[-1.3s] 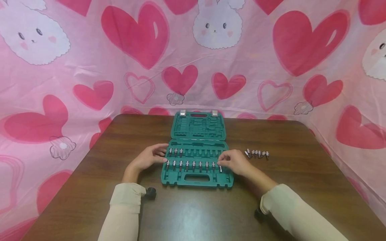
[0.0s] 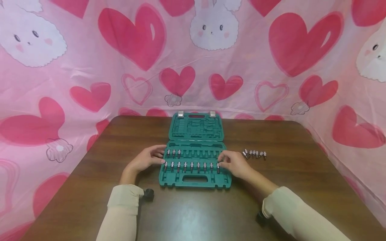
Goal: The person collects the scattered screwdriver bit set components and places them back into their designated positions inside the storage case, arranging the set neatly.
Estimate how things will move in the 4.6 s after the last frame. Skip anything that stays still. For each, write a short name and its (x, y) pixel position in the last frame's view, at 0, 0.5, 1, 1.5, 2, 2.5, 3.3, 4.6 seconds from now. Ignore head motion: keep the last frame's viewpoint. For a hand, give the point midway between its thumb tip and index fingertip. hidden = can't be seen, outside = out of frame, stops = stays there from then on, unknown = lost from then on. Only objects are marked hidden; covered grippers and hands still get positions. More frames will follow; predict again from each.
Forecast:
right hand: (219, 164) (229, 159) (238, 156) (247, 156) (256, 154) (264, 153) stops

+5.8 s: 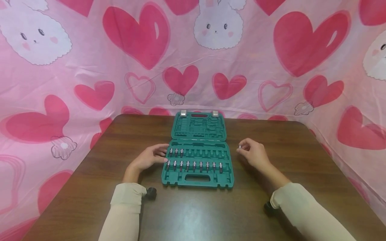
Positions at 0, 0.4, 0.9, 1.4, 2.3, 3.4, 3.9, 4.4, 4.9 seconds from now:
silver socket screwdriver bit: (240, 147) (232, 148) (225, 151) (221, 151) stops
right hand: (240, 149) (232, 150) (224, 153) (221, 153) (219, 151) (225, 149) (238, 149) (250, 149) (260, 151)

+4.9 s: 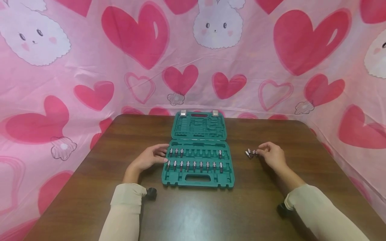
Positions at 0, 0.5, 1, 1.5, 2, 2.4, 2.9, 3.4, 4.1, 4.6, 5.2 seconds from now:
silver socket screwdriver bit: (263, 154) (263, 154) (263, 154) (264, 154) (265, 154) (264, 152) (252, 148) (240, 148) (229, 150) (221, 151) (216, 152)
right hand: (261, 150) (265, 151) (265, 153) (265, 157) (265, 157) (264, 153) (252, 149) (239, 150) (227, 151) (220, 152) (215, 153)

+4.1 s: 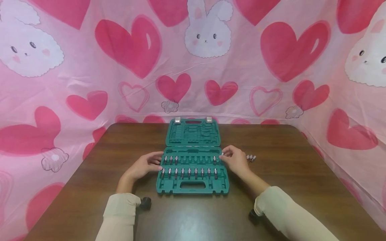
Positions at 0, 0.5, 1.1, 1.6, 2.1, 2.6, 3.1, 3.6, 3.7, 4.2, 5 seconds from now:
silver socket screwdriver bit: (223, 155) (215, 156) (211, 158) stops
right hand: (221, 156) (214, 157) (210, 158) (208, 158) (209, 158) (211, 157) (216, 155) (226, 154) (228, 154) (238, 154) (250, 155)

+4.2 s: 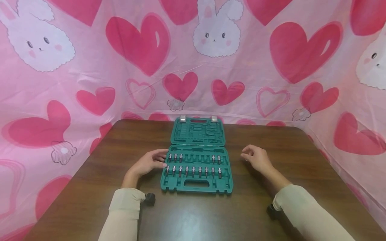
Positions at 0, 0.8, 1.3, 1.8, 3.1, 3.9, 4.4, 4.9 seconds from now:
silver socket screwdriver bit: hidden hidden hidden (259, 159) (252, 153) (238, 151) (226, 151) (219, 153)
right hand: (243, 155) (255, 156) (258, 158) (260, 160) (253, 154) (238, 152) (227, 152) (218, 155)

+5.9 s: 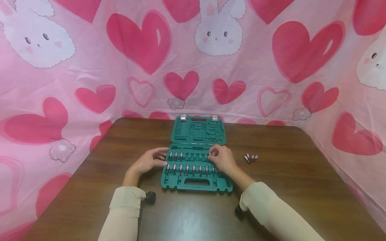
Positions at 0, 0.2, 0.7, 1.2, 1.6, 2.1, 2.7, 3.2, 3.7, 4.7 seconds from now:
right hand: (209, 156) (208, 156) (209, 156) (209, 155) (214, 153) (229, 152) (243, 155) (248, 157) (256, 156) (257, 160)

